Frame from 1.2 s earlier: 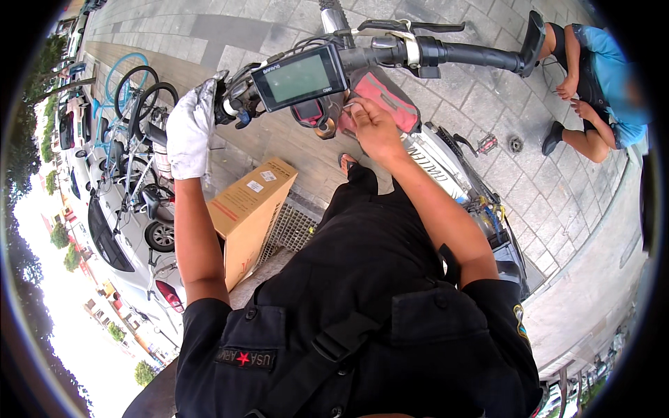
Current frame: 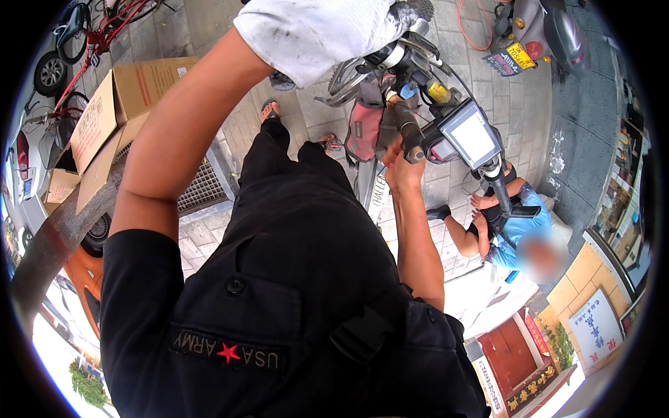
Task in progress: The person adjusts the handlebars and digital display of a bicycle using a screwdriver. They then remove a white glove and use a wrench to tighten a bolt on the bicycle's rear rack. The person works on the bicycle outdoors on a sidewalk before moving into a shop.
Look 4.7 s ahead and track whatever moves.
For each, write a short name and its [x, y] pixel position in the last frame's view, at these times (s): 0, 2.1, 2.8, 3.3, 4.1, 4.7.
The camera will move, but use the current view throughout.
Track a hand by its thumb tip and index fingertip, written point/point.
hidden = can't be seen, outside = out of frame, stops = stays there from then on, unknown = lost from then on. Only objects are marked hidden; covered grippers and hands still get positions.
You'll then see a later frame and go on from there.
silver electric bicycle: [378, 172] [402, 204] [372, 161] [392, 144] [371, 169] [367, 173]
thin metal hex key: hidden [390, 138] [417, 152] [419, 146] [398, 143] [404, 147]
grease-stained white glove: [319, 31] outside [305, 23] [310, 1] [327, 28] [327, 29]
left hand: [385, 29]/[370, 19] outside [391, 20]/[370, 13] [392, 5]/outside [393, 46]/[381, 28] [396, 45]/[384, 30]
right hand: [406, 131]/[400, 137] [394, 149]/[389, 136] [416, 160]/[402, 155] [421, 163]/[409, 162] [384, 154]/[394, 154] [387, 165]/[389, 167]

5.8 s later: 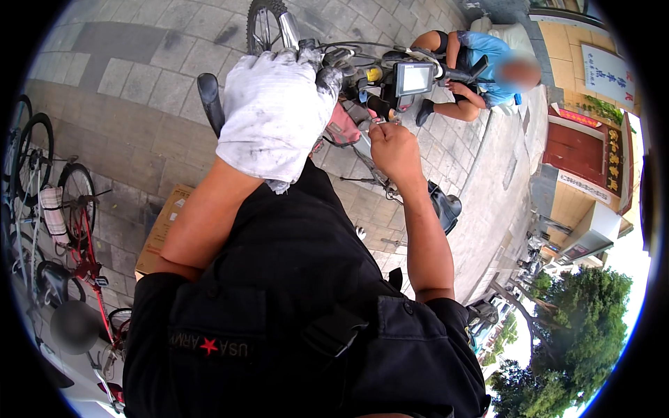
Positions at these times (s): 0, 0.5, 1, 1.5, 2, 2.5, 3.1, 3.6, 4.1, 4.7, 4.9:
silver electric bicycle: [364, 146] [368, 142] [377, 124] [417, 164] [413, 176] [420, 201] stops
thin metal hex key: [374, 121] [370, 125] [368, 123] hidden hidden hidden hidden hidden hidden [374, 330] [378, 329]
grease-stained white glove: [277, 113] [276, 114] [270, 115] [257, 100] [254, 97] [208, 194] [275, 171] [326, 173] [389, 204] [395, 261] [393, 270]
left hand: [327, 77]/[309, 68] [322, 77]/[305, 73] [315, 80]/[297, 78] [315, 62]/[288, 55] [309, 63]/[301, 47] [231, 167]/[229, 164] [298, 167]/[287, 175] [335, 179]/[331, 174] [393, 212]/[382, 209] [395, 267]/[387, 263] [393, 273]/[385, 273]
right hand: [376, 126]/[376, 136] [372, 127]/[370, 135] [369, 125]/[367, 133] [363, 126]/[360, 132] [359, 129]/[357, 124] [323, 207]/[319, 205] [357, 260]/[352, 258] [379, 286]/[373, 286] [344, 323]/[337, 322] [371, 337]/[366, 336] [375, 334]/[373, 333]

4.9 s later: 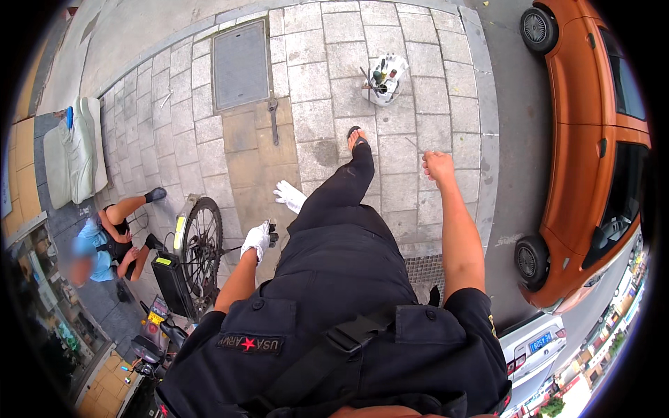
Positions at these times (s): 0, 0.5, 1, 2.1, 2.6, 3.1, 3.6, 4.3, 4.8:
thin metal hex key: [414, 145] [395, 112] [391, 105] hidden hidden hidden hidden hidden hidden
grease-stained white glove: [258, 239] [287, 177] [309, 222] [315, 219] [237, 259] [165, 280] stops
left hand: [267, 220]/[276, 228] [299, 150]/[306, 159] [317, 200]/[324, 211] [311, 198]/[318, 206] [221, 252]/[219, 250] [155, 275]/[152, 277] [160, 270]/[155, 270] [156, 266]/[154, 270] [154, 266]/[152, 270]
right hand: [426, 155]/[423, 161] [402, 113]/[401, 124] [396, 110]/[395, 114] [394, 110]/[398, 120] [270, 148]/[273, 144] [176, 210]/[173, 218] [173, 226]/[172, 235] [149, 235]/[155, 233] [148, 229]/[152, 226]

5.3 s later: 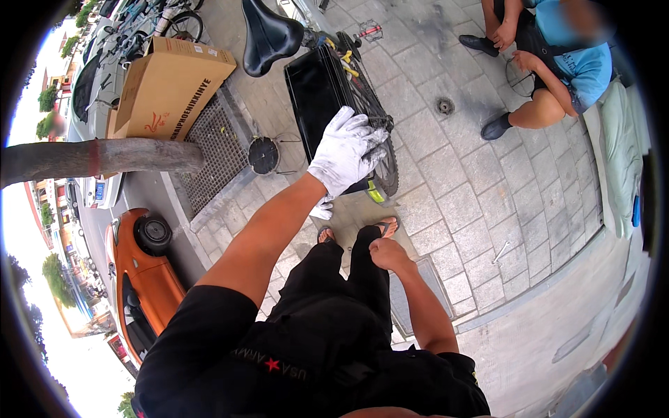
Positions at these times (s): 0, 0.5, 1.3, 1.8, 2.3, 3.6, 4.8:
grease-stained white glove: [348, 152] [362, 146] [326, 222] [265, 256] [301, 184] [303, 207] [288, 209]
left hand: [380, 151]/[385, 133] [379, 152]/[383, 135] [305, 248]/[308, 234] [237, 264]/[242, 269] [240, 237]/[236, 220] [207, 265]/[213, 253] [203, 228]/[218, 222]
right hand: [375, 249]/[373, 250] [410, 223]/[408, 220] [407, 198]/[413, 173] [321, 235]/[327, 217] [255, 227]/[255, 233] [228, 231]/[231, 228] [228, 214]/[229, 214]

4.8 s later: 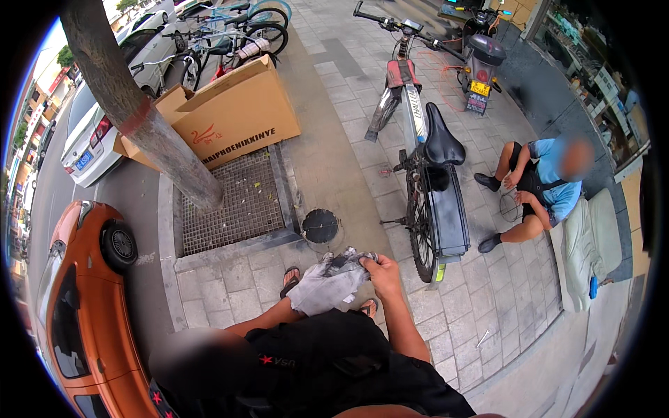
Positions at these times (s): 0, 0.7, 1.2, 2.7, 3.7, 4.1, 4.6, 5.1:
grease-stained white glove: [330, 282] [363, 329] [294, 338] [308, 308] [308, 308] [308, 308] [292, 309] [241, 360]
clean white glove: [338, 289] [338, 289] [338, 289] [338, 289] [347, 289] [305, 302] [302, 320] [251, 357]
left hand: [339, 265]/[360, 263] [239, 240]/[239, 246] [256, 238]/[256, 238] [330, 279]/[325, 277] [341, 285]/[345, 278] [302, 292]/[305, 290] [300, 310]/[301, 308] [275, 350]/[280, 348]
right hand: [363, 260]/[362, 260] [362, 324]/[357, 328] [296, 353]/[299, 359] [278, 352]/[279, 350] [264, 343]/[264, 346] [262, 340]/[262, 341] [260, 325]/[256, 328] [244, 353]/[243, 350]

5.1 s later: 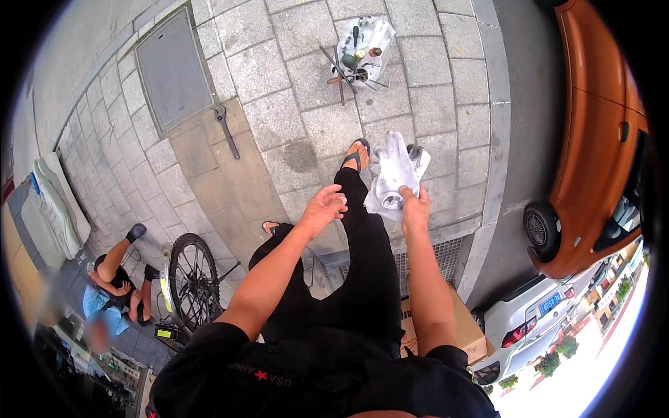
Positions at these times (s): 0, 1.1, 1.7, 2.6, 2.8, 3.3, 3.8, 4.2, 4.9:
adjustable wrench: [227, 131] [224, 124] [233, 123] [211, 198] [221, 254] [312, 346] [309, 353] [307, 357] [68, 279]
left hand: [344, 201]/[340, 188] [240, 144]/[232, 146] [253, 148]/[250, 151] [259, 200]/[262, 206] [276, 242]/[277, 250] [355, 295]/[363, 303] [406, 295]/[405, 295] [341, 316]/[346, 320] [111, 249]/[118, 253]
right hand: [402, 188]/[406, 181] [374, 184]/[380, 175] [365, 184]/[370, 179] [351, 194]/[354, 178] [334, 189]/[335, 170] [342, 157]/[349, 140] [300, 245]/[303, 226] [254, 254]/[256, 236] [96, 239]/[112, 225]

